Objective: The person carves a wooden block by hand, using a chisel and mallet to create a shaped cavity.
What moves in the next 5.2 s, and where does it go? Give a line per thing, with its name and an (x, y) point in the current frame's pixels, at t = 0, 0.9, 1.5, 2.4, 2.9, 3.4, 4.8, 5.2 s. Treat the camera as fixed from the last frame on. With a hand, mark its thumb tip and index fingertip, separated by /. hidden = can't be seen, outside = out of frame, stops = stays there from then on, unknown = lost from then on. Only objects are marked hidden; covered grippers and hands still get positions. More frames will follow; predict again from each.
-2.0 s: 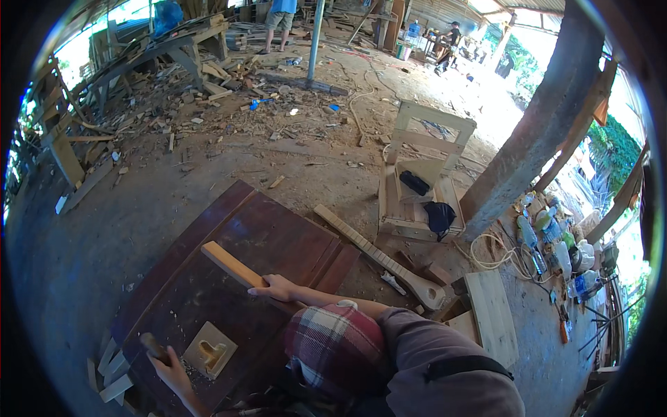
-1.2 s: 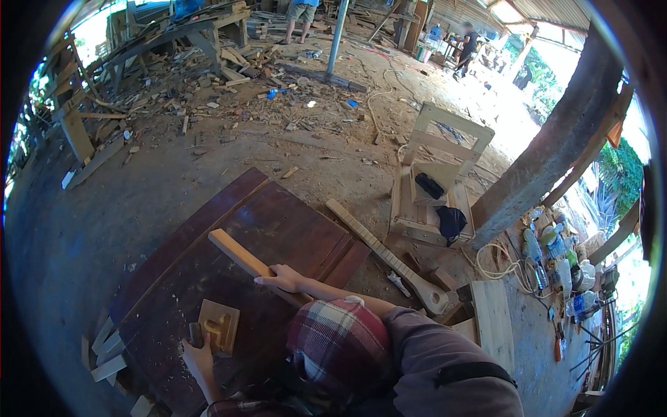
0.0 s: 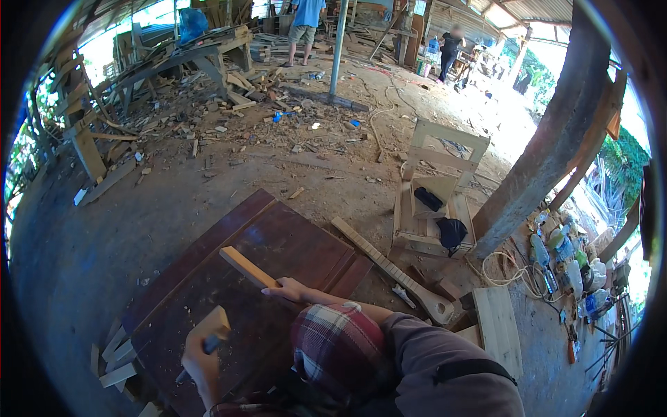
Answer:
chisel with dark handle: (201, 354) (202, 353) (215, 341) (215, 354) (216, 356) (221, 351) (222, 349) (216, 348)
long wooden stick mallet: (261, 277) (263, 278) (261, 277) (267, 279) (212, 204) (207, 227) (249, 277) (249, 276)
wooden block with carved cavity: (212, 327) (210, 326) (238, 346) (223, 346) stops
left hand: (211, 348)/(201, 341) (209, 351)/(197, 348) (227, 344)/(213, 340) (227, 343)/(221, 335) (223, 343)/(219, 336) (227, 339)/(223, 330) (229, 338)/(223, 331) (222, 339)/(215, 330)
right hand: (263, 293)/(276, 292) (265, 292)/(276, 291) (264, 292)/(275, 293) (269, 290)/(279, 291) (204, 200)/(219, 218) (201, 239)/(219, 237) (249, 290)/(262, 282) (248, 289)/(262, 281)

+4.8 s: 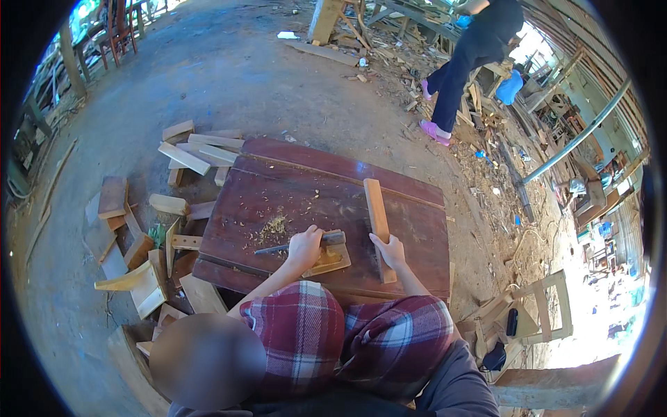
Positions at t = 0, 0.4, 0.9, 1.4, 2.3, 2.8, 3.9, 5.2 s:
chisel with dark handle: (303, 244) (298, 238) (294, 239) stops
left hand: (318, 245)/(322, 236) (311, 239)/(315, 228) stops

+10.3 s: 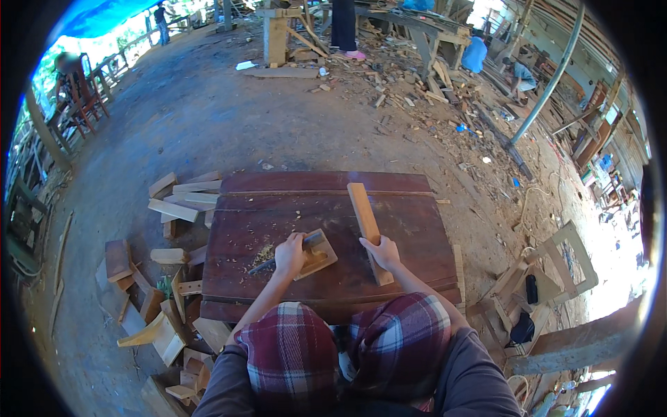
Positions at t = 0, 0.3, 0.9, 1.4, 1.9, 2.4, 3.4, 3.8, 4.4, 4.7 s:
chisel with dark handle: (288, 253) (294, 226) (360, 226) (352, 231) (345, 229) (353, 228) (355, 219) (364, 229) (351, 221) (336, 223)
long wooden stick mallet: (370, 231) (371, 232) (376, 226) (377, 228) (378, 228) (395, 212) (404, 200) (400, 220) (420, 197) (417, 193)
left hand: (304, 251)/(305, 236) (313, 229)/(311, 217) (384, 218)/(379, 212) (374, 226)/(363, 218) (365, 224)/(354, 214) (372, 223)/(362, 215) (374, 209)/(366, 203) (383, 226)/(380, 218) (369, 212)/(360, 201) (353, 211)/(340, 203)
right hand: (362, 241)/(376, 243) (363, 239)/(377, 243) (364, 247)/(373, 245) (368, 242)/(376, 241) (370, 237)/(378, 237) (390, 224)/(393, 221) (399, 226)/(416, 214) (398, 241)/(406, 227) (420, 223)/(437, 201) (415, 221)/(433, 196)

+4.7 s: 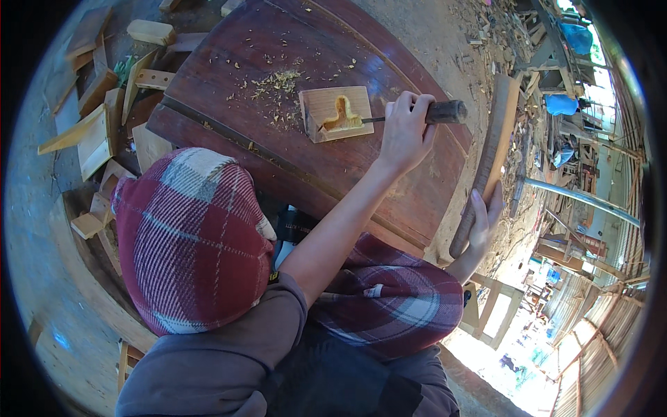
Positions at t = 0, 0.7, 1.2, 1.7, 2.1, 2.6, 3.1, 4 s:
chisel with dark handle: (407, 116) (416, 122) (423, 121) (424, 121) (421, 118) (420, 113) (421, 109) (417, 119)
long wooden stick mallet: (492, 167) (505, 173) (488, 161) (484, 160) (502, 172) (501, 173) (508, 170) (467, 160)
left hand: (435, 122)/(432, 104) (440, 131)/(441, 114) (445, 129)/(447, 114) (446, 125)/(450, 116) (442, 124)/(449, 114) (444, 120)/(447, 103) (439, 119)/(442, 99) (432, 123)/(434, 112)
right hand: (474, 190)/(495, 181) (464, 189)/(484, 179) (467, 182)/(495, 172) (461, 173)/(479, 174) (482, 182)/(496, 171) (485, 183)/(489, 176) (483, 184)/(496, 175) (453, 172)/(462, 172)

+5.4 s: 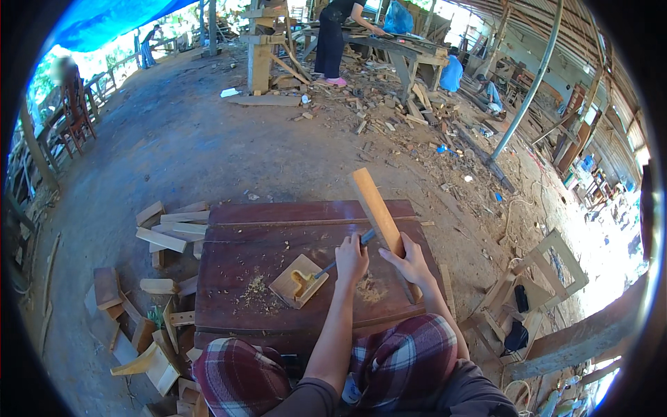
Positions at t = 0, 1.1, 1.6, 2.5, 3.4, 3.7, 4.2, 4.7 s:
chisel with dark handle: (347, 254) (336, 254) (341, 262) (345, 257) (337, 251) (332, 250) (325, 251) (324, 251)
long wooden stick mallet: (390, 234) (396, 241) (395, 241) (403, 239) (406, 226) stops
left hand: (363, 247)/(360, 238) (352, 247)/(347, 238) (355, 258)/(350, 249) (363, 254)/(359, 241) (354, 248)/(347, 224) (348, 246)/(341, 221) (340, 246)/(330, 223) (339, 245)/(326, 223)
right hand: (381, 253)/(392, 244) (387, 250)/(402, 254) (385, 251)/(399, 255) (392, 250)/(403, 250) (404, 242)/(407, 240) stops

